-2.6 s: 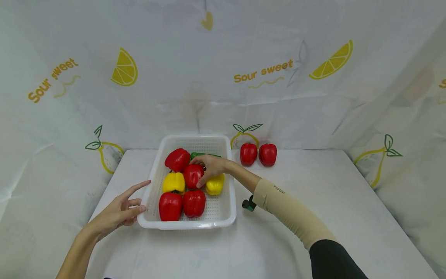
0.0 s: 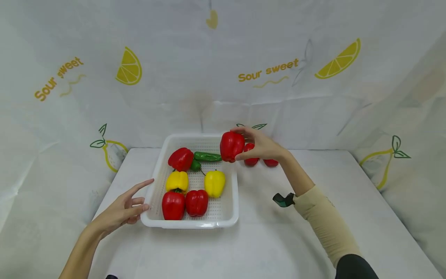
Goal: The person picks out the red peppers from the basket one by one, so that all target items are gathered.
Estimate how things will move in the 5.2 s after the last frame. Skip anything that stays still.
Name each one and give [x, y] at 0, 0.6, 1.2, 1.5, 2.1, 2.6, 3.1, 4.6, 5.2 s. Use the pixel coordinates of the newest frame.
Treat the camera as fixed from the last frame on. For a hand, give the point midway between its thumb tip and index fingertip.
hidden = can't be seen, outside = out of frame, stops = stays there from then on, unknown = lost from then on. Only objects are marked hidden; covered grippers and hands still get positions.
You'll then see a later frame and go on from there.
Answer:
red bell pepper: [232, 146] [252, 140] [271, 137] [280, 137] [292, 142] [294, 144] [294, 148] [291, 154] [291, 154]
right hand: [239, 145] [258, 138] [279, 135] [287, 136] [299, 141] [301, 143] [301, 146] [297, 152] [297, 150]

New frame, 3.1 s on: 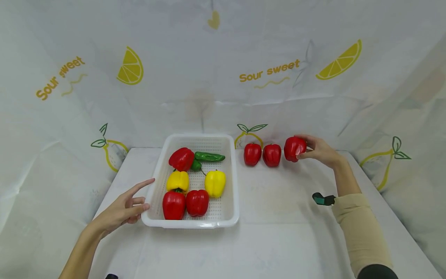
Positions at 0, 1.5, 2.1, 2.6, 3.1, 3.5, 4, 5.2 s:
right hand: [301, 147] [297, 152] [298, 151] [299, 147] [293, 142] [281, 139] [263, 137] [209, 138]

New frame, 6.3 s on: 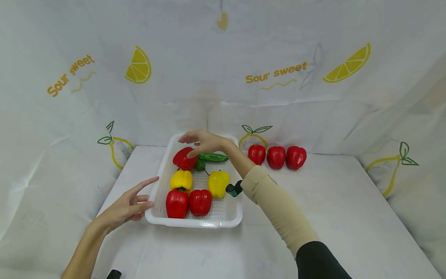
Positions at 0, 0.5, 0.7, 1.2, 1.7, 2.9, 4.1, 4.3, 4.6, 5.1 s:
red bell pepper: [185, 159] [185, 159] [185, 159] [185, 159] [187, 159] [192, 146] [239, 138] [246, 138] [254, 144] [261, 155]
right hand: [188, 150] [189, 156] [190, 156] [188, 158] [190, 158] [194, 145] [238, 136] [247, 138] [254, 144] [264, 153]

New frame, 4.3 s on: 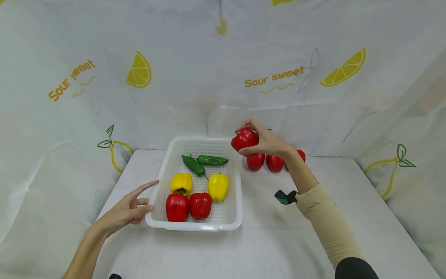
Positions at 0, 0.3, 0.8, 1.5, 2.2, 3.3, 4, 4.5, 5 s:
red bell pepper: [245, 141] [254, 147] [261, 157] [262, 166] [260, 173] [257, 179] stops
right hand: [246, 141] [253, 147] [263, 155] [266, 164] [264, 171] stops

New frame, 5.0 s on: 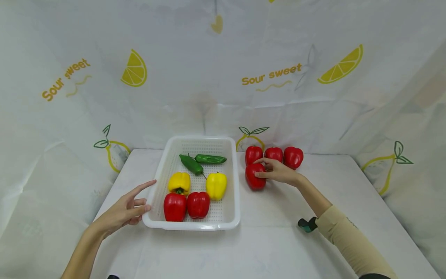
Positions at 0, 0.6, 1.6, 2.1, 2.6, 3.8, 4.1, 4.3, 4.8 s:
right hand: [261, 171] [263, 172] [268, 163] [264, 158] [245, 163] [206, 185] [201, 192] [200, 197] [199, 202]

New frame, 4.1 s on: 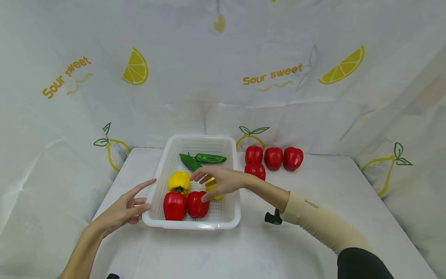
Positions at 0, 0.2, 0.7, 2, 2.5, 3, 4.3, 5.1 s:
red bell pepper: [198, 205] [198, 205] [198, 205] [198, 207] [198, 206] [199, 201] [217, 171] [247, 154]
right hand: [201, 191] [200, 196] [199, 201] [198, 210] [199, 210] [199, 205] [219, 173] [251, 154]

